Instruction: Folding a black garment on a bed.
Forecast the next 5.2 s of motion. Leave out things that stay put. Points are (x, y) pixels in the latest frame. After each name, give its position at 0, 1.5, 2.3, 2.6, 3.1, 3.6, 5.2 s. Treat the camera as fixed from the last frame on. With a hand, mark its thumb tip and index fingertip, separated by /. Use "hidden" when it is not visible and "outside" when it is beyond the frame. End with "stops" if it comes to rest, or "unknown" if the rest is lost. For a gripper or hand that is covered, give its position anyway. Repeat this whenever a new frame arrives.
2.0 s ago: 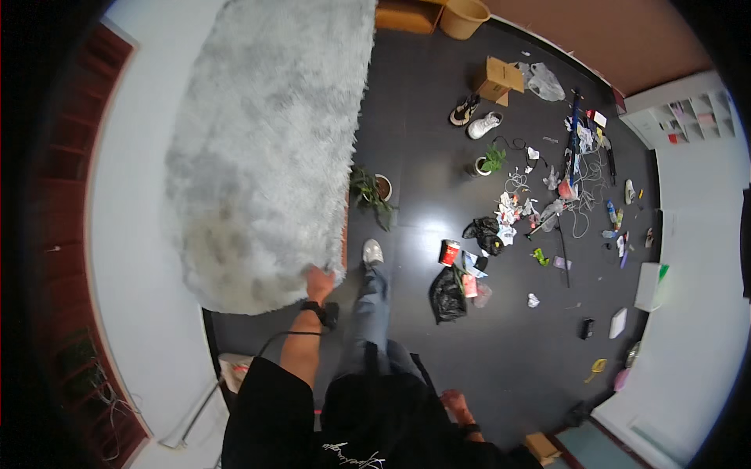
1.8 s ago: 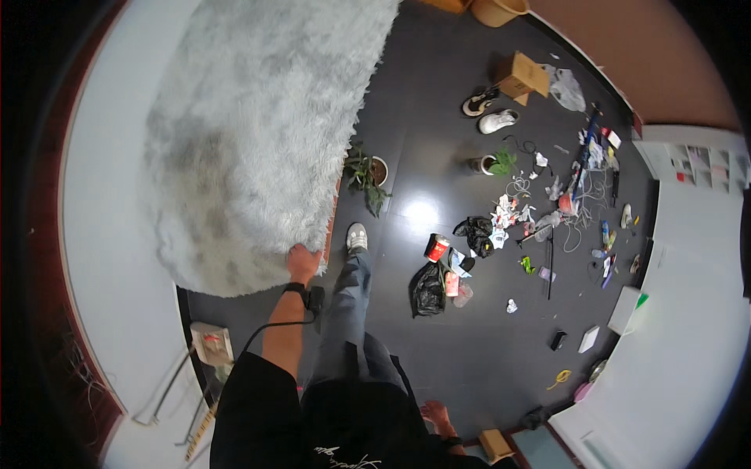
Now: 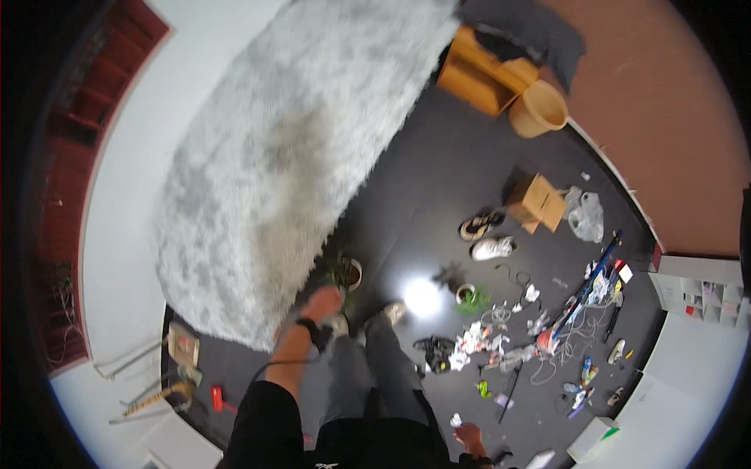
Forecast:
dark gray pillow: (530, 28) (530, 28) (530, 28) (530, 28) (530, 28) (530, 28) (489, 13)
left hand: (337, 299)/(333, 301) (400, 225)/(393, 229) (445, 151)/(439, 158) (463, 135)/(458, 142) (460, 94)/(456, 100) (442, 104)/(443, 110) (453, 38)/(454, 43)
right hand: (454, 430)/(453, 431) (507, 273)/(502, 272) (538, 177)/(537, 178) (541, 153)/(539, 154) (544, 131)/(542, 134) (530, 72)/(528, 77) outside

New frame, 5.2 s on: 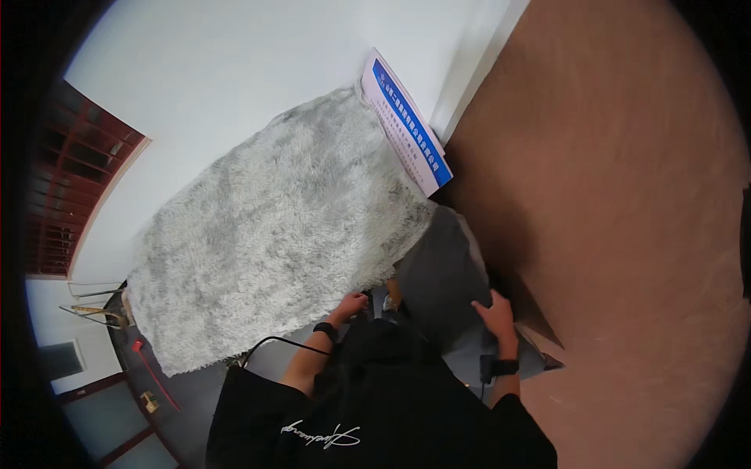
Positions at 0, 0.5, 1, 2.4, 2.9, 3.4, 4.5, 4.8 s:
dark gray pillow: (444, 279) (395, 224) (348, 196) (344, 156) stops
black long-sleeved sweatshirt: (417, 323) (417, 323) (417, 323) (417, 323) (417, 323) (459, 316) (467, 323) (437, 357)
left hand: (366, 297)/(367, 299) (375, 278)/(379, 276) (323, 250)/(331, 243) (323, 296)/(322, 299) (366, 264)/(368, 265) (361, 303)/(361, 304) (364, 329)/(366, 330) (362, 340)/(369, 338)
right hand: (476, 301)/(489, 290) (413, 245)/(429, 235) (342, 183)/(360, 174) (421, 312)/(420, 320) (436, 316)/(433, 320) (482, 323)/(491, 320) (523, 324)/(523, 321) (504, 341)/(497, 332)

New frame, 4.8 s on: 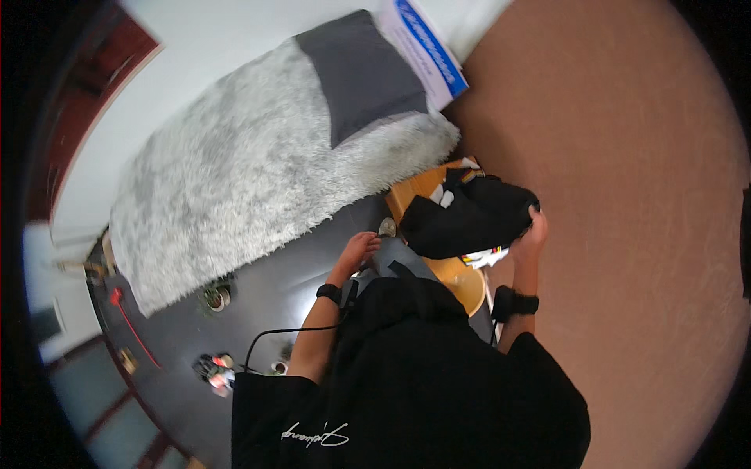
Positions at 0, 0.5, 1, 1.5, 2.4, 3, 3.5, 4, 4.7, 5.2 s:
black long-sleeved sweatshirt: (469, 218) (353, 230) (312, 258) (323, 298) (279, 220) (175, 109) (163, 82) (251, 189) stops
left hand: (371, 234)/(377, 235) (294, 242)/(304, 235) (257, 266)/(265, 262) (308, 268)/(312, 263) (225, 302)/(228, 294) (66, 195)/(68, 180) (48, 200)/(50, 184) (206, 260)/(209, 245) (238, 286)/(240, 283) (258, 295)/(260, 295)
right hand: (533, 208)/(523, 201) (453, 227)/(438, 192) (349, 295)/(325, 257) (291, 400)/(272, 381) (298, 128)/(302, 126) outside outside (314, 188)/(321, 187) (330, 233)/(339, 238) (330, 222)/(336, 224)

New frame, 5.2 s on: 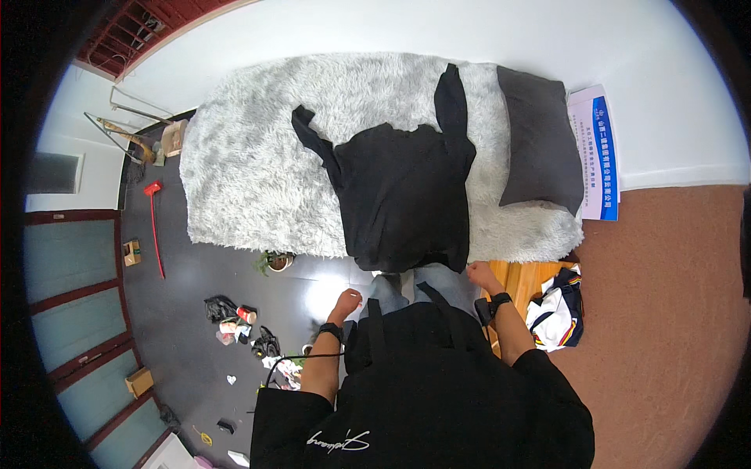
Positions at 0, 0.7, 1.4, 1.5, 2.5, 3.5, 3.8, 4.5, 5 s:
black long-sleeved sweatshirt: (404, 195) (409, 187) (430, 165) (436, 163) (419, 187) (410, 204) (410, 203) (406, 216) (423, 195)
left hand: (360, 296)/(360, 296) (429, 271)/(427, 271) (430, 268)/(430, 267) (430, 267)/(430, 266) (418, 288)/(418, 288) (393, 264)/(395, 266) (394, 263)/(395, 263) (392, 261)/(393, 265) (409, 238)/(409, 242)
right hand: (468, 268)/(469, 270) (473, 158)/(471, 161) (512, 153)/(508, 150) (525, 165)/(524, 160) (459, 207)/(459, 204) (454, 258)/(468, 255) (444, 266)/(456, 265) (469, 299)/(472, 304) (475, 211)/(482, 205)

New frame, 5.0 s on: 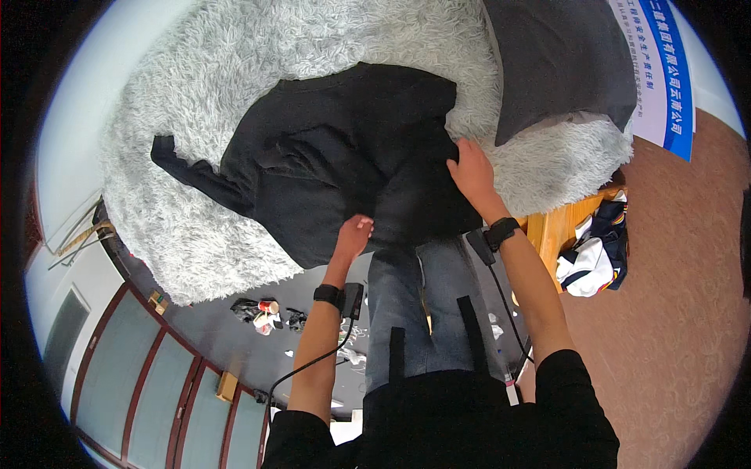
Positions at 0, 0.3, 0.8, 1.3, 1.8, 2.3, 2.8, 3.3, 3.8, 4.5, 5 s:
black long-sleeved sweatshirt: (358, 162) (362, 163) (376, 144) (392, 142) (368, 150) (355, 155) (355, 157) (356, 157) (357, 158) (346, 162) (353, 160)
left hand: (368, 222)/(371, 225) (388, 138)/(387, 137) (454, 93)/(440, 80) (432, 72)/(423, 67) (340, 161)/(338, 157) (298, 173)/(282, 172) (275, 169)/(274, 176) (277, 172)/(263, 171) (259, 195)/(258, 181) (246, 171)/(255, 182) (267, 176)/(262, 170)
right hand: (454, 157)/(463, 143) (469, 199)/(475, 186) (463, 192)/(470, 177) (477, 157)/(482, 142) (478, 158)/(488, 145) (439, 96)/(439, 77) (453, 62)/(459, 61) (436, 130)/(444, 109) (467, 147)/(462, 136) stops

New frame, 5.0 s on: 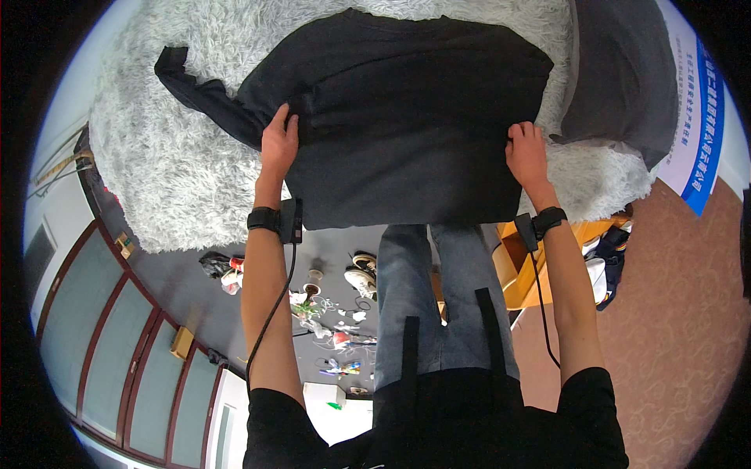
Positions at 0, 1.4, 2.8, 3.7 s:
left hand: (292, 113)/(285, 106) (236, 178)/(237, 184) (161, 216)/(156, 215) (293, 132)/(282, 116)
right hand: (513, 144)/(513, 134) (512, 139)/(516, 132) (508, 141)/(512, 132) (498, 135)/(500, 133)

